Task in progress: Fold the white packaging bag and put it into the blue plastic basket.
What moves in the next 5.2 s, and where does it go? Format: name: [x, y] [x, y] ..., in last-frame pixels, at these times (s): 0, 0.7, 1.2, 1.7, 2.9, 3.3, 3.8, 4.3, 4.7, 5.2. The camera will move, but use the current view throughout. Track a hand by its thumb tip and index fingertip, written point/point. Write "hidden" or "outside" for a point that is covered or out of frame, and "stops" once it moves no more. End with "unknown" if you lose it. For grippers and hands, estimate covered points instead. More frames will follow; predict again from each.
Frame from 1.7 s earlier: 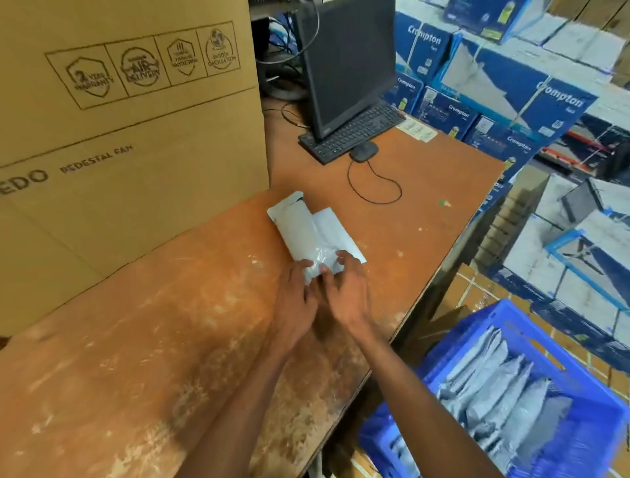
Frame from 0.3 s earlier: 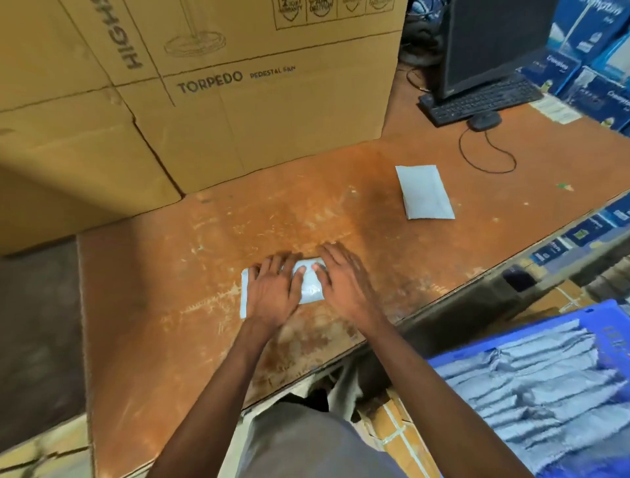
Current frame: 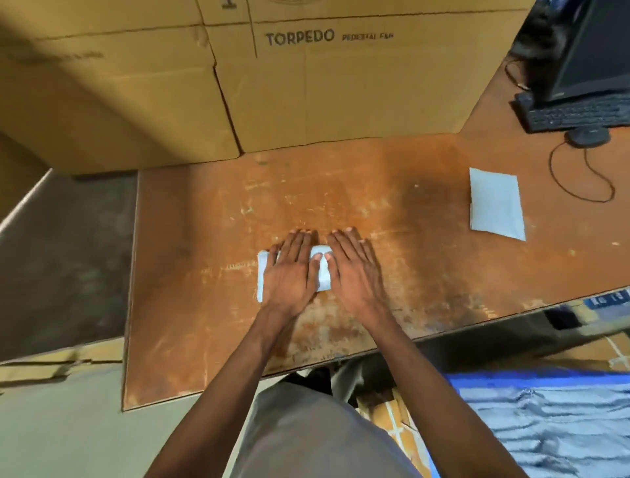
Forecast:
long white packaging bag: [310, 271] [308, 283] [308, 281] [306, 281] [310, 277] [308, 282] [306, 288] stops
left hand: [314, 257]/[305, 237] [305, 279]/[300, 254] [304, 274]/[299, 251] [305, 274]/[300, 250] [287, 270]/[282, 246] [287, 287]/[284, 253] [291, 325]/[288, 285] [292, 279]/[285, 257] [291, 276]/[284, 254] [279, 281]/[274, 259]
right hand: [331, 252]/[333, 240] [330, 271]/[333, 250] [331, 267]/[333, 249] [331, 266]/[331, 247] [334, 262]/[333, 239] [330, 273]/[331, 246] [346, 313]/[329, 277] [315, 277]/[318, 259] [315, 271]/[318, 252] [336, 277]/[335, 254]

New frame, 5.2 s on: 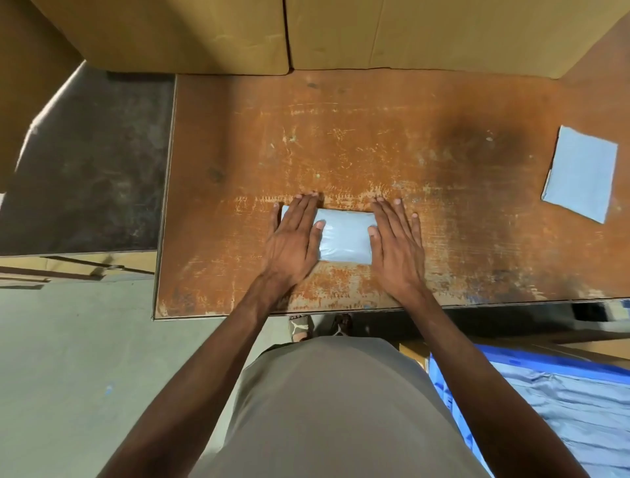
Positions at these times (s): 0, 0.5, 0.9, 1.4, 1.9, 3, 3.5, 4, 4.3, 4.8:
long white packaging bag: [344, 236] [346, 234] [338, 235] [338, 233] [356, 243] [515, 417] [564, 472] outside outside outside
left hand: [317, 222]/[313, 198] [326, 217]/[322, 191] [334, 223]/[330, 199] [337, 224]/[336, 200] [351, 242]/[370, 219] [571, 463]/[606, 444] outside outside outside [502, 467]/outside
right hand: [379, 228]/[381, 203] [373, 222]/[374, 199] [363, 222]/[364, 204] [362, 223]/[362, 204] [371, 244]/[387, 225] outside outside outside outside outside

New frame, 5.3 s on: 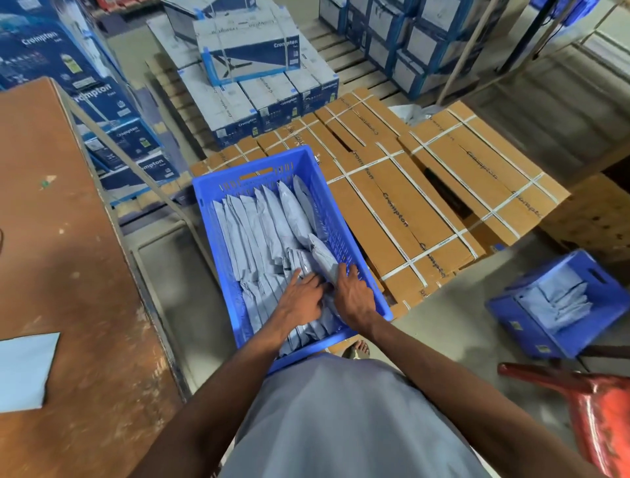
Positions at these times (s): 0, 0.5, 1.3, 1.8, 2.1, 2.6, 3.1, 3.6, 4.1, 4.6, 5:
long white packaging bag: [327, 262] [332, 275] [332, 275] [332, 278] [331, 273] [334, 274] [334, 274] [334, 274] hidden hidden hidden
small flat white packaging bag: [22, 373] [22, 373] [22, 373] [22, 373] [22, 373] [22, 373] [22, 373] [22, 373] outside outside outside
left hand: [320, 304]/[330, 286] [312, 282]/[316, 258] [315, 296]/[292, 260] [311, 294]/[288, 263] [312, 296]/[291, 265] [300, 330]/[268, 312] [242, 414]/[194, 406] outside [38, 456]/outside outside outside
right hand: [341, 286]/[345, 269] [341, 302]/[345, 292] [327, 314]/[332, 310] [329, 301]/[333, 282] [324, 297]/[326, 281] [316, 323]/[314, 311] [256, 387]/[245, 365] [152, 454]/[135, 427] [71, 391]/[23, 384] [36, 440]/[8, 443] outside

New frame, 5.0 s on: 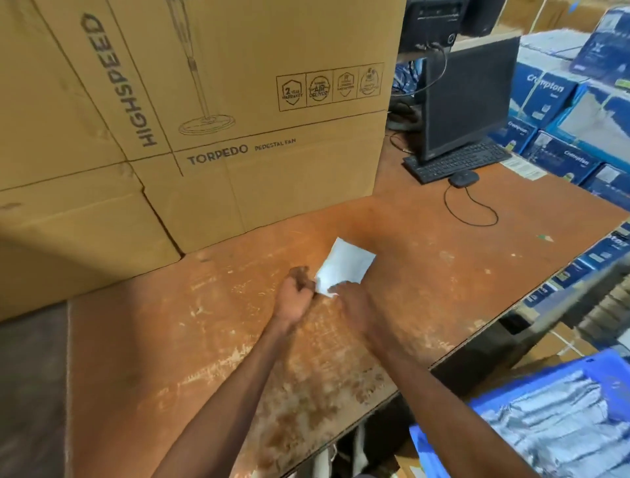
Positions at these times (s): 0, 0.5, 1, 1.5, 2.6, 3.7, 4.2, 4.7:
small flat white packaging bag: [344, 268] [281, 329] stops
left hand: [310, 283]/[311, 276] [250, 327]/[267, 308] [276, 319]/[270, 298] [277, 318]/[270, 297] [268, 328]/[268, 310] [273, 322]/[267, 300] stops
right hand: [340, 296]/[330, 295] [293, 329]/[294, 307] [290, 314]/[294, 297] [289, 313]/[292, 295] [300, 323]/[299, 306] [292, 319]/[294, 296] stops

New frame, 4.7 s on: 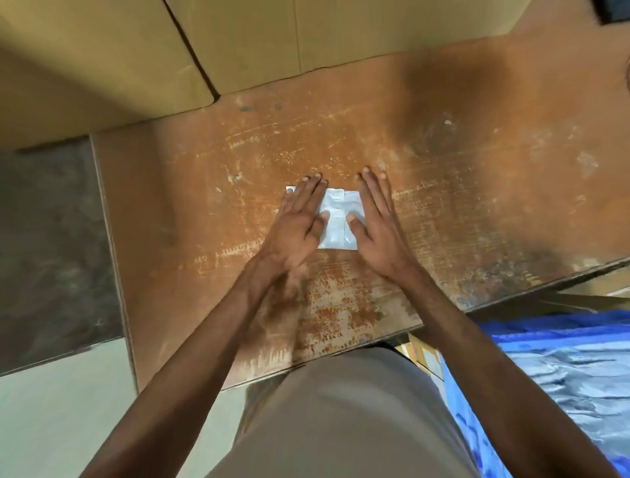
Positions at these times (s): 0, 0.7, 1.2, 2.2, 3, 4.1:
small flat white packaging bag: [337, 218] [345, 241] [350, 244] [347, 253] [338, 237] [383, 277]
left hand: [326, 213]/[323, 180] [315, 276]/[314, 252] [338, 235]/[338, 203] [337, 246]/[339, 202] [330, 241]/[321, 210] [360, 273]/[379, 251]
right hand: [351, 214]/[361, 181] [386, 283]/[372, 235] [363, 244]/[369, 213] [359, 248]/[374, 229] [355, 238]/[357, 206] [391, 293]/[403, 267]

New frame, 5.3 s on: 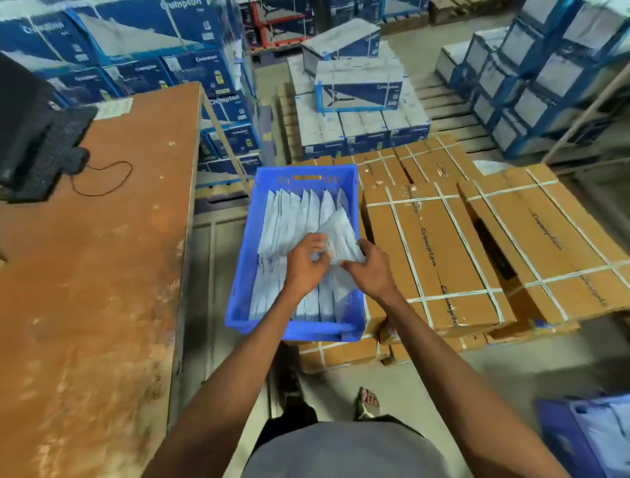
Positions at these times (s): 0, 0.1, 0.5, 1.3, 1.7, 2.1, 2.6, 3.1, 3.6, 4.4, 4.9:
small flat white packaging bag: [340, 241] [341, 237] [344, 252] [336, 264] [337, 268] [335, 262] [339, 272] [339, 260] [341, 273] [344, 295] [344, 295]
left hand: [328, 256]/[327, 242] [322, 259]/[325, 251] [315, 288]/[329, 276] [312, 299]/[338, 285] [309, 285]/[332, 268] [308, 267]/[302, 242] [306, 269]/[303, 244] [312, 265]/[309, 242] [295, 241]/[295, 230] [297, 229]/[289, 218] [296, 229]/[289, 215]
right hand: [342, 264]/[347, 253] [349, 263]/[355, 252] [352, 283]/[356, 278] [346, 294]/[350, 281] [335, 294]/[345, 288] [339, 294]/[345, 278] [345, 299]/[342, 312] [330, 286]/[330, 265] [316, 248]/[323, 239] [310, 235]/[324, 227] [295, 232]/[300, 219]

